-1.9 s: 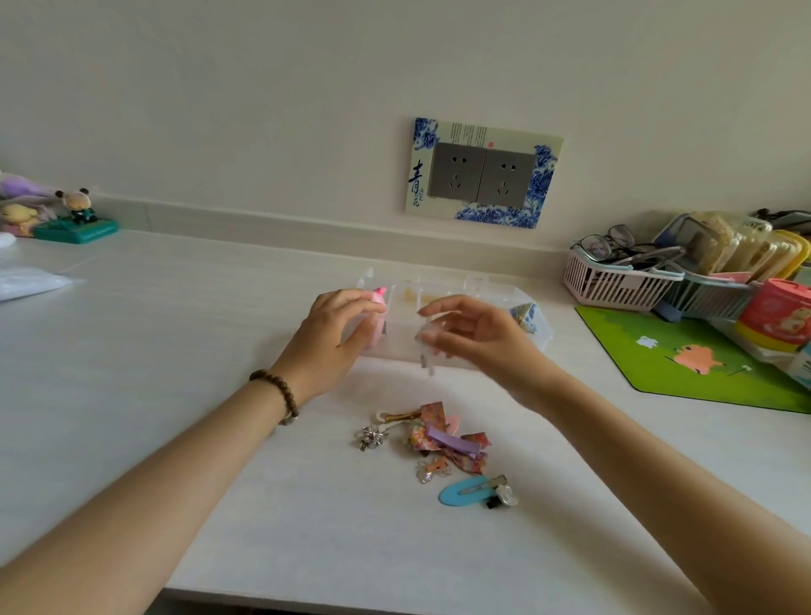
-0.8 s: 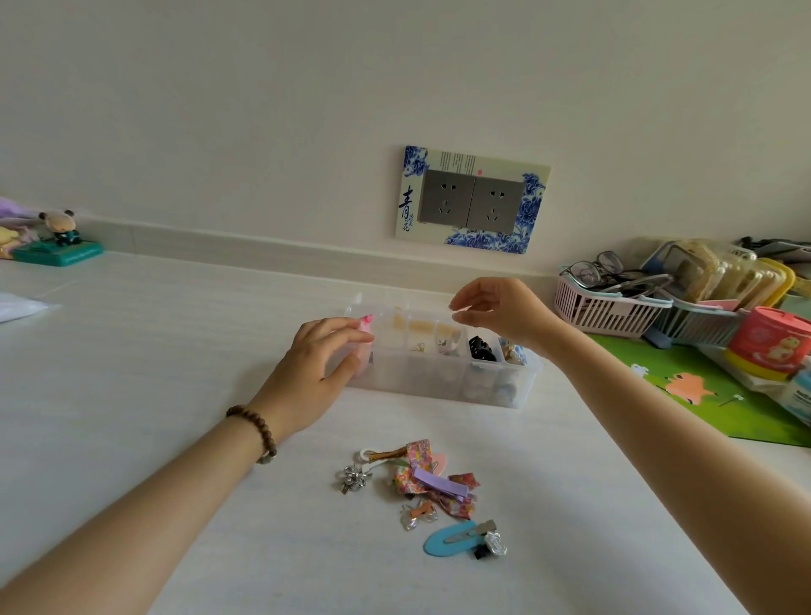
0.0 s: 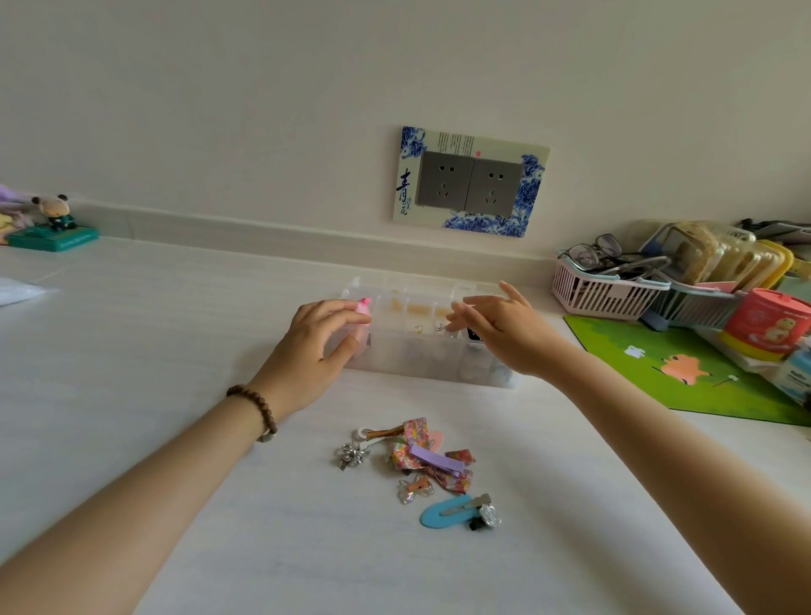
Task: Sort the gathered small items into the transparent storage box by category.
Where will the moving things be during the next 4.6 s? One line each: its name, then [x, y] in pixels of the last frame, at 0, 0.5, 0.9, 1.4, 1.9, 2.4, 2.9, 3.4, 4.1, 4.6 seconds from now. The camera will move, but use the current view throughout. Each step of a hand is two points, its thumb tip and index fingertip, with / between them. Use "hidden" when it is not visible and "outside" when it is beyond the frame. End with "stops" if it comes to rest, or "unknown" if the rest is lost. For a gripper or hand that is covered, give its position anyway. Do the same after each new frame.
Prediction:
floral bow with purple clip: [432, 458] [435, 455] [426, 301] [391, 314] [393, 322] stops
pink oval hair clip: [435, 441] [435, 441] [435, 441] [435, 441] [435, 441] [421, 450] [441, 321] hidden hidden hidden
blue oval hair clip: [451, 511] [451, 511] [451, 511] [451, 511] [451, 511] [451, 511] [451, 511] [451, 511] [448, 432] [421, 309]
right hand: [457, 302]/[446, 331] [409, 437]/[414, 428] [429, 277]/[438, 283] [394, 271]/[403, 284] [385, 292]/[386, 328] [424, 445]/[418, 421] [441, 314]/[445, 315] [437, 317]/[432, 312] [456, 448]/[454, 433] [434, 313]/[431, 312]

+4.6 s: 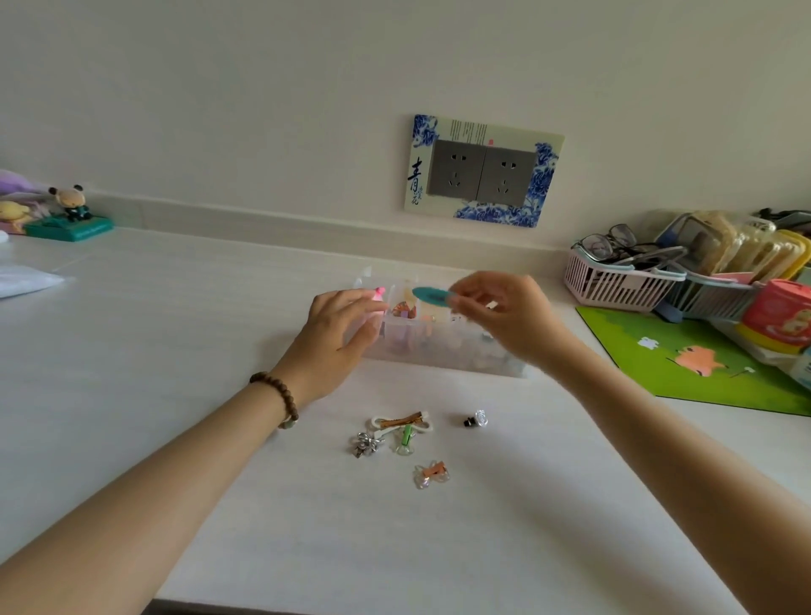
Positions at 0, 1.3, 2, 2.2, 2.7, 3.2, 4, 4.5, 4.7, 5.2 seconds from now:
blue oval hair clip: [436, 297] [431, 333] [431, 333] [431, 333] hidden hidden hidden hidden hidden hidden
black clip with white flower: [476, 420] [443, 318] hidden hidden hidden hidden hidden hidden hidden hidden
white and gold hair clip: [399, 422] [399, 422] [399, 421] [399, 414] [448, 288] [431, 336] stops
green and clear hair clip: [404, 439] [404, 439] [404, 439] [404, 439] [404, 439] [404, 439] [442, 292] [440, 319] [440, 319] hidden
orange and clear hair clip: [431, 473] [431, 473] [431, 473] [431, 473] [431, 473] [431, 473] [431, 473] [431, 473] [426, 473] [448, 288]
right hand: [449, 301]/[446, 299] [446, 322]/[441, 313] [411, 429]/[404, 412] [410, 420]/[416, 414] [443, 283]/[454, 267] [406, 404]/[398, 397] [436, 292]/[447, 289] [440, 446]/[431, 427] [430, 478]/[426, 453] [445, 290]/[451, 287]

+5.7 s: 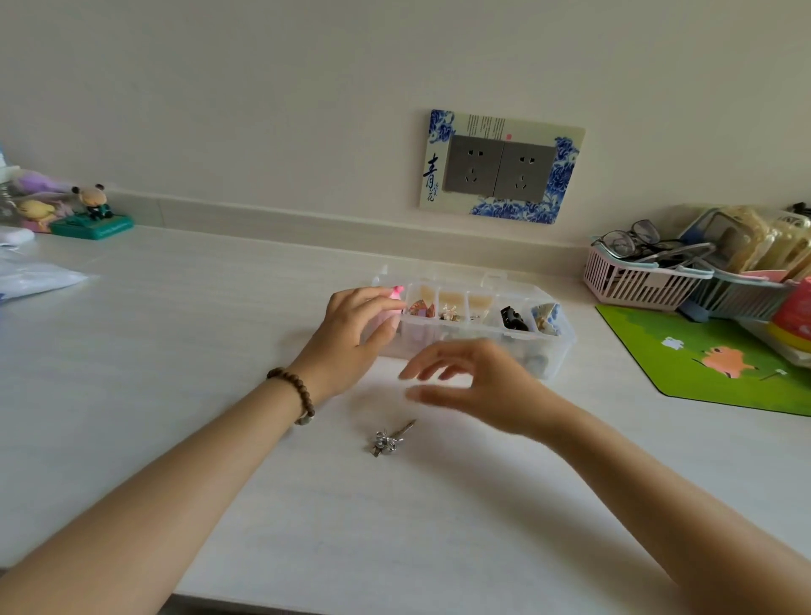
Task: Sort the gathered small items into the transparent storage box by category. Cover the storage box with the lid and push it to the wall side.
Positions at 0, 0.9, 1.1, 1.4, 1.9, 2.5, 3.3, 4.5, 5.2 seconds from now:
clear storage box with yellow-handled lid: [469, 328] [469, 328] [469, 328] [469, 328] [469, 328] [469, 328] [470, 319] [478, 324] [535, 267]
ornate silver hair clip: [389, 441] [441, 309] [430, 286] [434, 293] [451, 282] [449, 314] [449, 314] hidden hidden
left hand: [393, 315]/[406, 302] [395, 312]/[404, 295] [393, 312]/[404, 294] [394, 311]/[405, 293] [395, 313]/[406, 297] [385, 283]/[386, 273] [391, 199]/[398, 215] [436, 325]/[437, 283] [514, 275]/[511, 250]
right hand: [409, 394]/[402, 380] [426, 295]/[429, 287] [420, 265]/[434, 267] [424, 275]/[440, 279] [454, 267]/[464, 271] [527, 267]/[539, 255] [574, 236]/[553, 245] [521, 361]/[520, 301] [565, 294]/[572, 251]

